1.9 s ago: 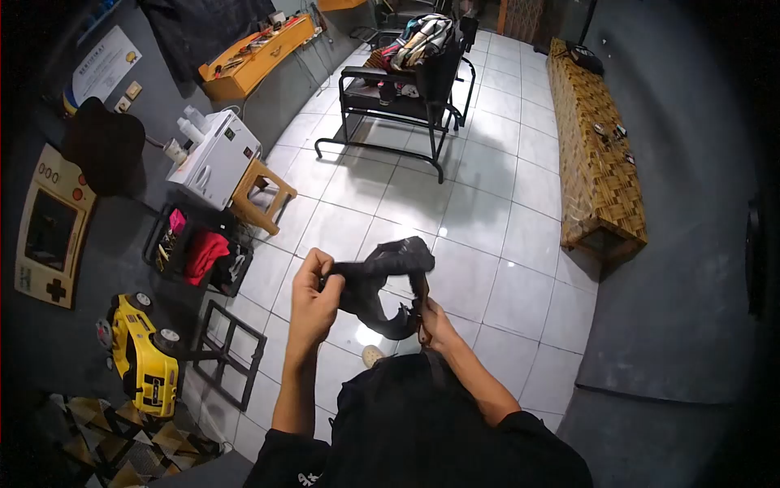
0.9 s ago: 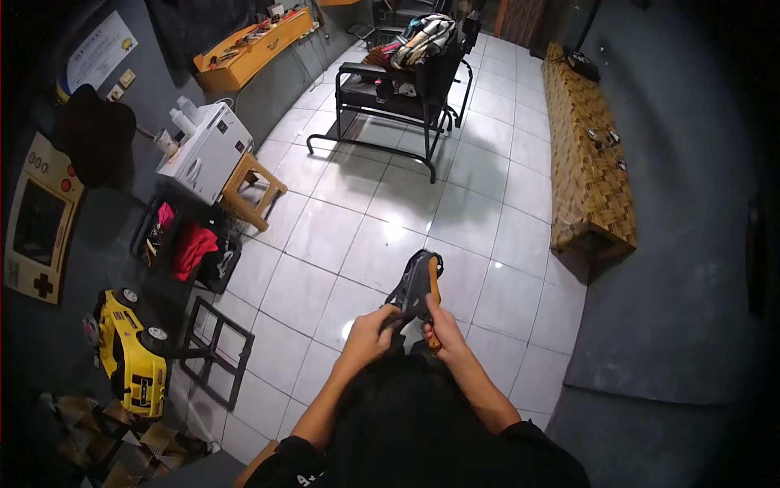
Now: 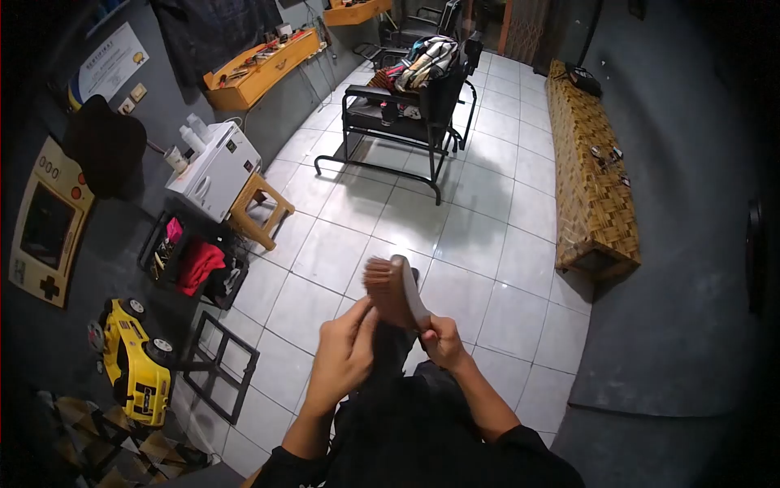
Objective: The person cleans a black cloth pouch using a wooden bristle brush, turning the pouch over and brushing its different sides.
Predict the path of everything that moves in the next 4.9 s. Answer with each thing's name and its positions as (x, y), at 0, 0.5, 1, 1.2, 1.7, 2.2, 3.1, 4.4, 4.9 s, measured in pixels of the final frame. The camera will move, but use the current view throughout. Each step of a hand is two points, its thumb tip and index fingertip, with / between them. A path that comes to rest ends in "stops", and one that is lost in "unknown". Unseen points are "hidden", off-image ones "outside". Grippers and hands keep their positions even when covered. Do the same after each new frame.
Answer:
black cloth pouch with straps: (385, 345) (372, 314) (378, 319) (375, 312) (364, 324) (357, 325) (364, 340) (361, 319) (372, 323)
wooden bristle brush: (397, 295) (432, 308) (410, 300) (434, 333) (398, 305) (429, 293) (416, 288) (419, 355) (393, 307)
left hand: (374, 311)/(380, 299) (343, 295)/(359, 288) (356, 321)/(366, 308) (346, 309)/(360, 296) (332, 294)/(345, 283) (325, 301)/(337, 286) (340, 319)/(349, 294) (343, 301)/(347, 271) (364, 301)/(366, 274)
right hand: (431, 334)/(425, 334) (440, 328)/(445, 333) (424, 325)/(426, 322) (444, 345)/(454, 348) (416, 315)/(417, 301) (443, 322)/(447, 317) (430, 319)/(422, 317) (432, 353)/(443, 364) (411, 333)/(406, 334)

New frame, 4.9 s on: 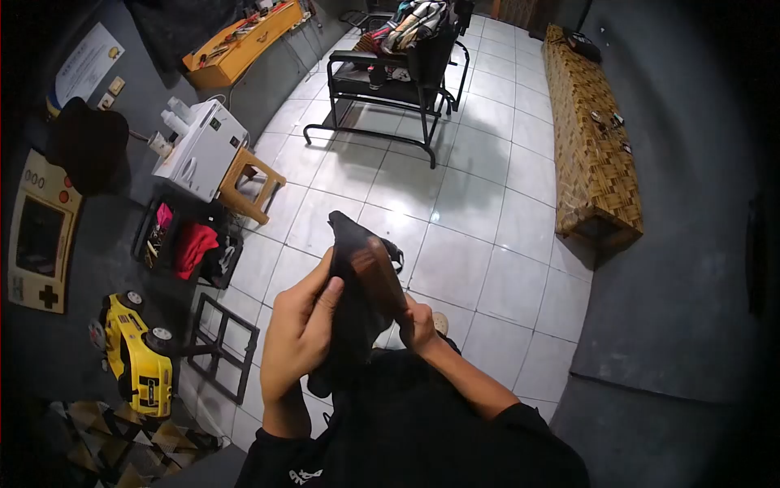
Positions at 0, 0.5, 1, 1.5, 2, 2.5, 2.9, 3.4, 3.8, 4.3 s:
black cloth pouch with straps: (350, 305) (358, 308) (354, 308) (352, 312) (315, 297) (316, 297) (311, 283) (316, 275) (332, 283) (313, 261)
wooden bristle brush: (381, 281) (422, 276) (400, 289) (403, 261) (420, 316) (356, 281) (394, 284) (392, 311) (396, 258) (403, 326)
left hand: (338, 281)/(341, 249) (328, 277)/(332, 249) (327, 295)/(332, 255) (334, 285)/(338, 253) (284, 265)/(283, 231) (289, 254)/(298, 226) (277, 245)/(291, 220) (267, 235)/(297, 207) (292, 225)/(320, 207) (257, 215)/(298, 198)
right hand: (401, 309)/(397, 309) (430, 301)/(429, 314) (412, 301)/(415, 309) (426, 299)/(404, 319) (431, 320)/(437, 331) (380, 308)/(374, 313) (415, 304)/(417, 325) (406, 323)/(403, 316) (420, 283)/(406, 313) (419, 331)/(420, 334)

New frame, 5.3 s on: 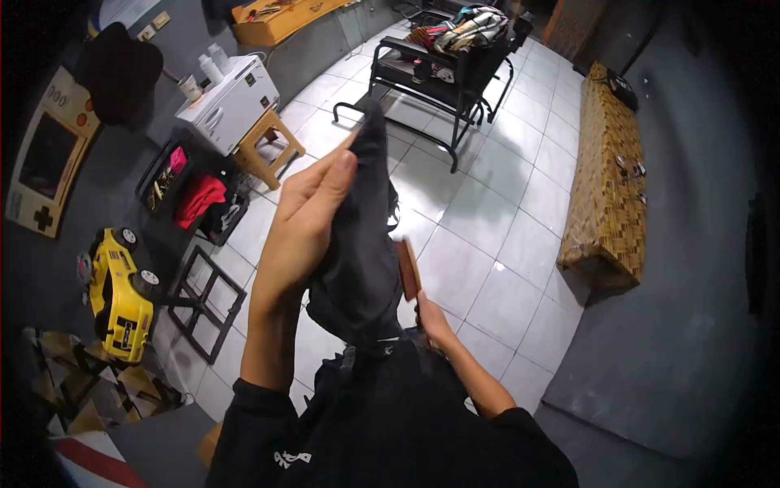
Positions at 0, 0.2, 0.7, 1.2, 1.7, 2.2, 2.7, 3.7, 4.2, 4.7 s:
black cloth pouch with straps: (363, 238) (364, 260) (340, 219) (329, 227) (296, 204) (295, 209) (309, 212) (304, 225) (317, 229) (295, 200)
wooden bristle brush: (409, 272) (481, 248) (391, 305) (372, 280) (365, 297) (371, 309) (390, 276) (338, 305) (381, 299) (379, 315)
left hand: (350, 156)/(371, 140) (383, 159)/(409, 145) (296, 116)/(338, 115) (318, 113)/(360, 119) (247, 103)/(288, 109) (230, 83)/(278, 85) (248, 91)/(293, 88) (303, 119)/(331, 124) (311, 120)/(345, 127) (268, 104)/(312, 99)
right hand: (423, 294)/(414, 312) (443, 278)/(420, 271) (413, 309)/(417, 300) (368, 279)/(372, 265) (397, 303)/(398, 294) (391, 314)/(397, 306) (384, 276)/(390, 266) (371, 304)/(371, 292) (391, 291)/(399, 281) (402, 318)/(407, 310)

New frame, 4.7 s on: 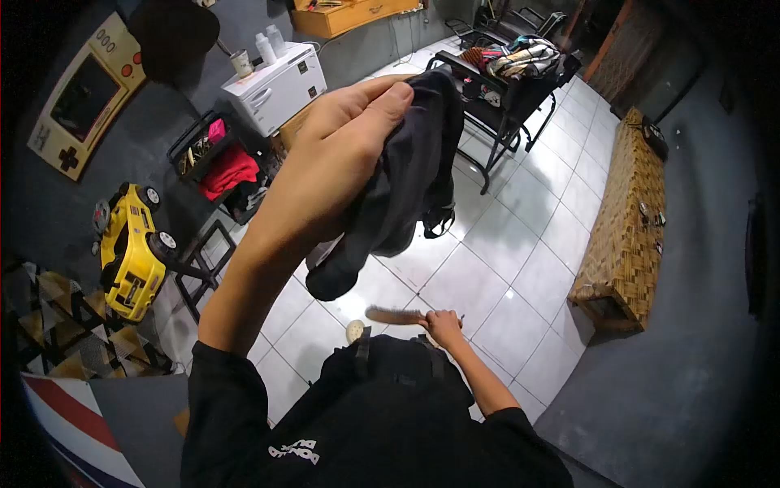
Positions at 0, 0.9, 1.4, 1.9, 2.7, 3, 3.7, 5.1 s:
black cloth pouch with straps: (402, 177) (445, 204) (461, 225) (471, 222) (472, 223) (507, 251) (505, 251) (511, 301)
wooden bristle brush: (399, 317) (402, 313) (395, 294) (459, 269) (447, 260) (450, 251) (466, 251) (439, 305)
left hand: (406, 84)/(433, 93) (450, 119)/(467, 132) (481, 145)/(495, 158) (479, 155)/(494, 164) (492, 156)/(501, 158) (523, 192)/(531, 191) (524, 198)/(529, 196) (511, 239)/(513, 226)
right hand: (421, 323)/(427, 317) (430, 323)/(435, 318) (421, 282)/(424, 267) (452, 299)/(430, 293) (456, 295)/(449, 297) (436, 271)/(439, 255) (452, 290)/(463, 278) (442, 325)/(442, 328)

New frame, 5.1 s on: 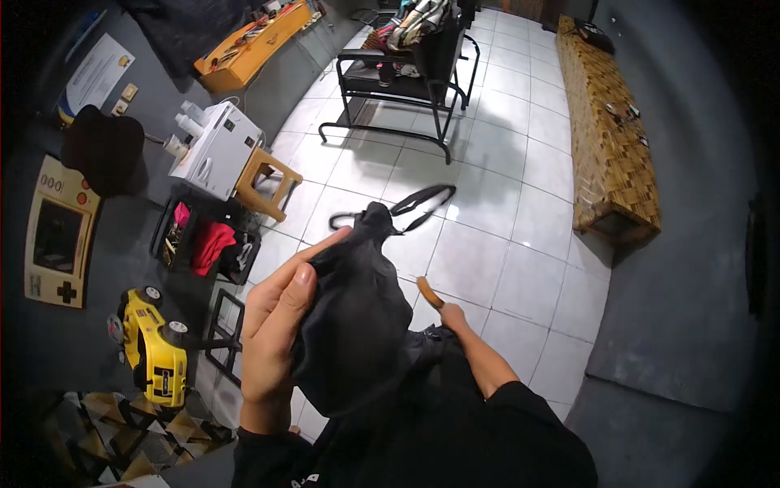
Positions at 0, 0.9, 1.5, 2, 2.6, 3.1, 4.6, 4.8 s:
black cloth pouch with straps: (353, 317) (274, 318) (311, 305) (345, 333) (323, 355) (304, 320) (357, 330) (373, 349)
wooden bristle brush: (430, 294) (420, 286) (409, 278) (401, 315) (379, 333) (343, 250) (392, 305) (385, 296)
left hand: (307, 262)/(342, 233) (244, 324)/(304, 290) (284, 276)/(285, 248) (329, 339)/(320, 325) (294, 352)/(302, 359) (276, 312)/(277, 302) (343, 356)/(343, 359) (328, 338)/(329, 337)
right hand: (440, 312)/(442, 314) (391, 264)/(393, 259) (417, 311)/(423, 318) (377, 339)/(380, 341) (353, 356)/(358, 346) (351, 282)/(356, 279) (414, 333)/(423, 335) (402, 320)/(408, 325)

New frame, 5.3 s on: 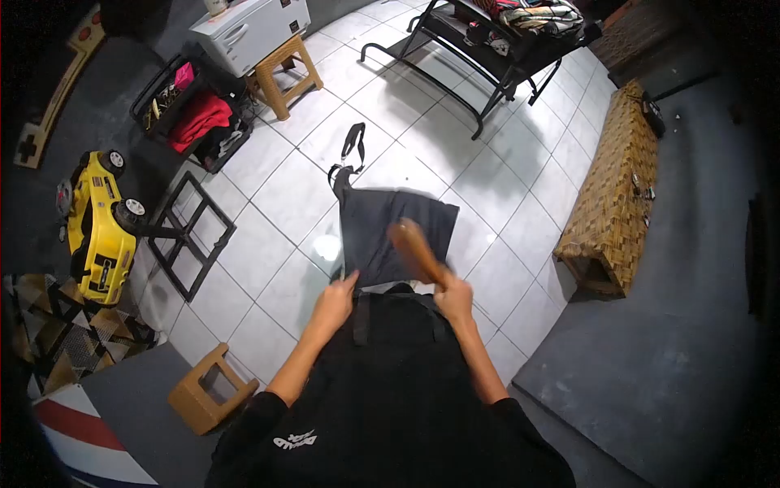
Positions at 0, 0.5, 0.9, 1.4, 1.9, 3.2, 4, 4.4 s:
black cloth pouch with straps: (385, 238) (393, 279) (390, 234) (389, 279) (388, 235) (396, 278) (387, 301) (398, 254)
wooden bristle brush: (418, 253) (446, 216) (426, 240) (438, 217) (411, 280) (447, 227) (410, 253) (459, 210)
left hand: (355, 287)/(359, 272) (342, 258)/(350, 243) (353, 288)/(357, 262) (336, 260)/(337, 248) (350, 300)/(356, 287) (352, 254)/(357, 247) (347, 294)/(339, 289) (359, 260)/(353, 230)
right hand: (436, 279)/(440, 271) (454, 261)/(451, 255) (441, 276)/(448, 266) (448, 260)/(449, 259) (432, 296)/(439, 295) (452, 267)/(451, 269) (423, 294)/(425, 290) (451, 263)/(443, 256)

